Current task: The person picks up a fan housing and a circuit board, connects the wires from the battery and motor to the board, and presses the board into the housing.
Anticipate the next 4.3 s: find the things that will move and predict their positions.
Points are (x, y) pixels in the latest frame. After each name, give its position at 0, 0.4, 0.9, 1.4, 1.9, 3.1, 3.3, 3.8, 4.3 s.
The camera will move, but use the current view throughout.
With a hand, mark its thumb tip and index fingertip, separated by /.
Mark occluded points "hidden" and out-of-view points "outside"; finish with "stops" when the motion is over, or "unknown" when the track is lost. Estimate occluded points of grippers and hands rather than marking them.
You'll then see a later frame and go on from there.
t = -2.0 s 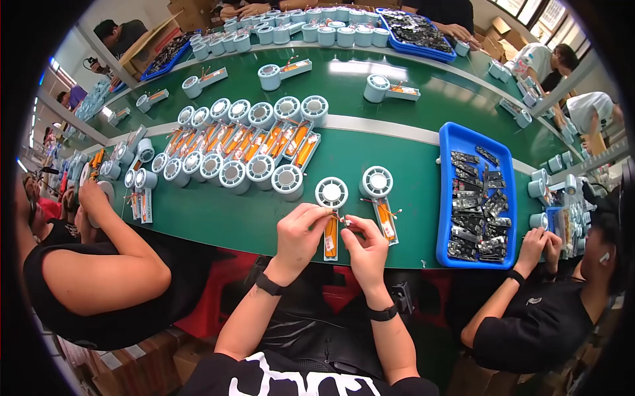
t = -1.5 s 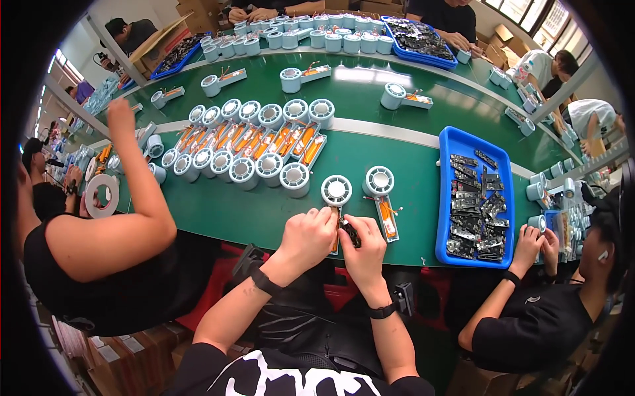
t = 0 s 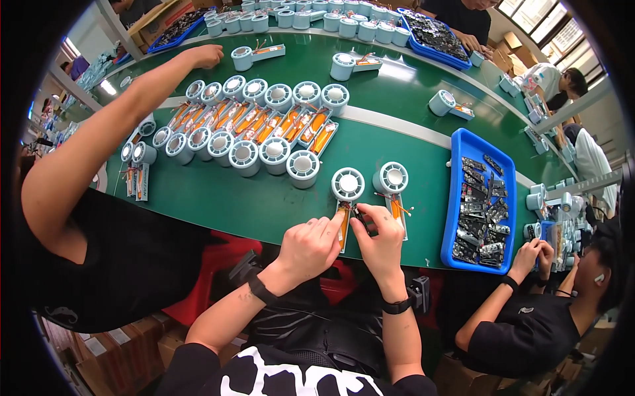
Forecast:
light blue fan housing with battery: (345, 199) (347, 200) (343, 201) (346, 203) (347, 202) (351, 202) (345, 199) (425, 83) (434, 93)
light blue fan housing with battery: (351, 65) (351, 65) (351, 65) (351, 65) (351, 65) (351, 65) (351, 65) (351, 65) (454, 69)
small black circuit board: (358, 214) (362, 222) (360, 221) (353, 216) (355, 219) (347, 215) (352, 213) (426, 86) hidden
left hand: (335, 233)/(343, 208) (334, 232)/(342, 204) (338, 228)/(343, 208) (336, 225)/(342, 207) (334, 229)/(335, 212) (332, 239)/(328, 229) (331, 233)/(326, 225) (318, 226)/(311, 220) (313, 227)/(305, 222)
right hand: (354, 220)/(359, 205) (354, 220)/(358, 206) (356, 223)/(355, 209) (358, 221)/(356, 208) (354, 226)/(354, 210) (343, 215)/(355, 209) (342, 222)/(356, 216) (414, 93)/(429, 97) (421, 88)/(430, 84)

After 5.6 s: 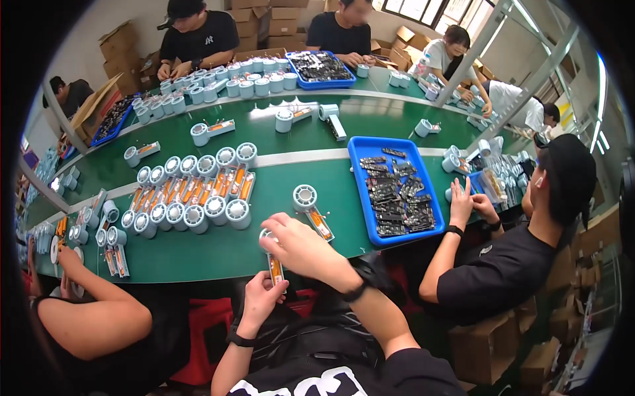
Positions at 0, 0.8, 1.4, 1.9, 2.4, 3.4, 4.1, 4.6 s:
light blue fan housing with battery: (273, 256) (293, 251) (289, 248) (284, 245) (281, 245) (281, 245) (280, 245) (286, 247)
left hand: (286, 282)/(280, 279) (277, 278)/(281, 275) (281, 285)/(281, 277) (271, 282)/(271, 283) (272, 297)/(267, 301) (266, 297)/(266, 305) (287, 277)/(287, 281) (297, 280)/(294, 282)
right hand: (268, 243)/(266, 235) (572, 325)/(554, 370) (560, 337)/(546, 367) (437, 386)/outside (439, 388)/outside (364, 299)/(356, 301) (378, 211)/(378, 201) (384, 216)/(389, 211)

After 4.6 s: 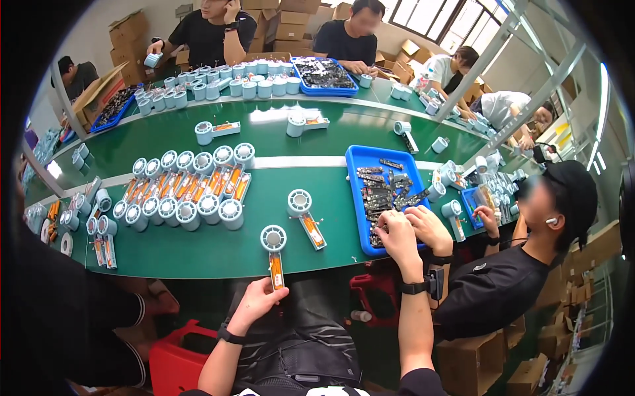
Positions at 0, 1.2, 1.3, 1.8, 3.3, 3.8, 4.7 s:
small black circuit board: hidden (223, 303) (220, 304) (250, 273) (253, 273) (260, 268) (263, 268)
left hand: (284, 287)/(281, 289) (223, 311)/(234, 304) (221, 309)/(233, 302) (247, 274)/(256, 267) (259, 272)/(252, 252) (259, 271)/(261, 256) (260, 275)/(265, 259)
right hand: (375, 229)/(380, 224) (264, 331)/(261, 323) (267, 317)/(265, 310) (277, 269)/(275, 260) (270, 265)/(269, 259) stops

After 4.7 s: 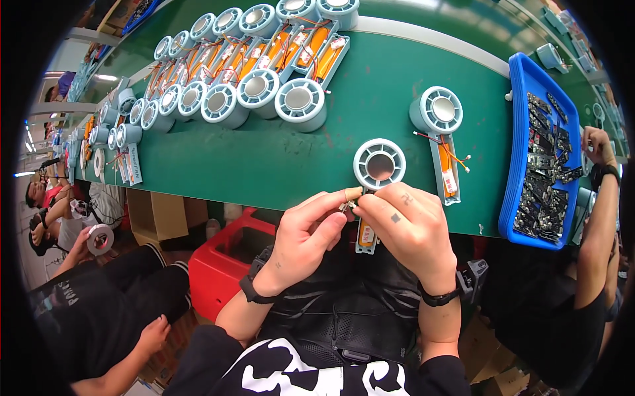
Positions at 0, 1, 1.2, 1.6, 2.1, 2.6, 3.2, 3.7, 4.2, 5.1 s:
small black circuit board: (348, 208) (355, 215) (348, 208) (365, 247) (380, 247) (417, 234) (390, 205) (381, 198) (400, 215) (432, 213)
left hand: (340, 216)/(355, 189) (346, 221)/(363, 195) (348, 222)/(359, 195) (353, 239)/(362, 217) (373, 226)/(390, 217) (380, 222)/(387, 212) (362, 220)/(379, 211) (342, 198)/(354, 190) (377, 215)/(384, 203) (407, 222)/(408, 211)
right hand: (363, 211)/(367, 203) (364, 215)/(366, 205) (363, 214)/(368, 202) (360, 258)/(369, 235) (382, 258)/(388, 239) (409, 234)/(408, 199) (374, 219)/(382, 194) (363, 209)/(373, 183) (398, 225)/(397, 202) (422, 214)/(423, 201)

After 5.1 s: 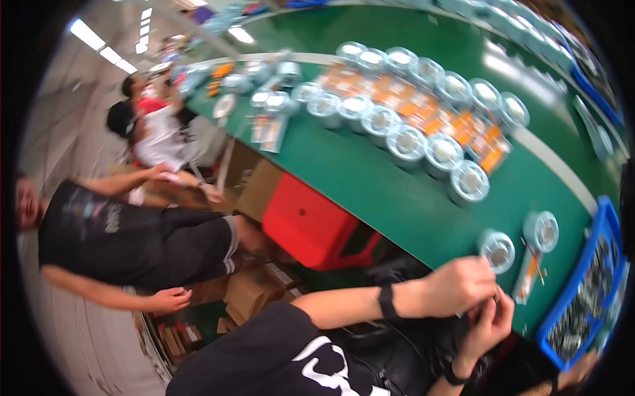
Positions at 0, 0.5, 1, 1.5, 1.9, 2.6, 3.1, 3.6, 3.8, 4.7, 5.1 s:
light blue fan housing with battery: (493, 259) (493, 259) (493, 259) (493, 259) (493, 259) (493, 259) (478, 263) stops
small black circuit board: (495, 298) (488, 284) (481, 291) (472, 298) (470, 297) (471, 300) (488, 294) (485, 290) (486, 289) (470, 285) (472, 284)
left hand: (481, 297)/(486, 289) (481, 289)/(473, 282) (477, 292)/(477, 287) (466, 296)/(467, 287) (466, 297)/(467, 288) (463, 292)/(465, 286) (450, 281)/(466, 271) (453, 284)/(467, 275) (452, 280)/(466, 271) (459, 282)/(467, 277) (462, 284)/(470, 276)
right hand: (488, 296)/(492, 287) (487, 286)/(492, 275) (487, 300)/(488, 289) (468, 301)/(478, 287) (465, 304)/(473, 289) (466, 302)/(477, 286) (476, 297)/(491, 280) (476, 292)/(490, 279) (478, 291)/(491, 278) (463, 291)/(476, 278) (466, 289)/(481, 276)

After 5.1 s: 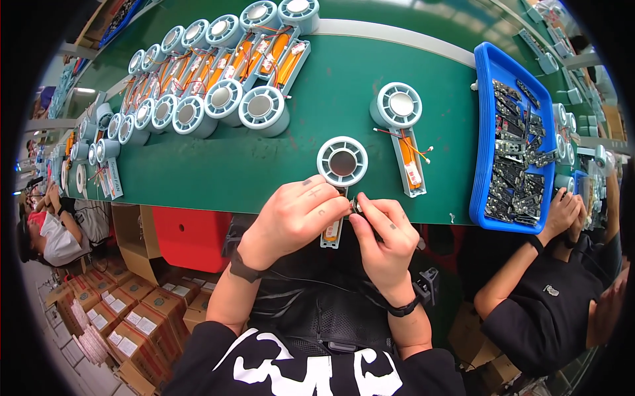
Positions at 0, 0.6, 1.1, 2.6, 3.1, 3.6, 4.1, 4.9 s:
small black circuit board: (356, 207) (352, 214) (347, 207) (346, 208) (349, 208) (348, 202) (354, 193) (351, 194)
left hand: (343, 214)/(343, 202) (343, 218)/(343, 205) (332, 217)/(331, 197) (336, 216)/(337, 199) (325, 203)/(324, 192) (324, 193)/(324, 181) (320, 195)/(321, 180) (332, 185)/(330, 174)
right hand: (354, 215)/(360, 195) (351, 221)/(352, 199) (347, 215)/(347, 194) (345, 217)/(344, 199) (343, 214)/(347, 198) (337, 211)/(348, 195) (345, 199)/(356, 186) (345, 199)/(355, 185)

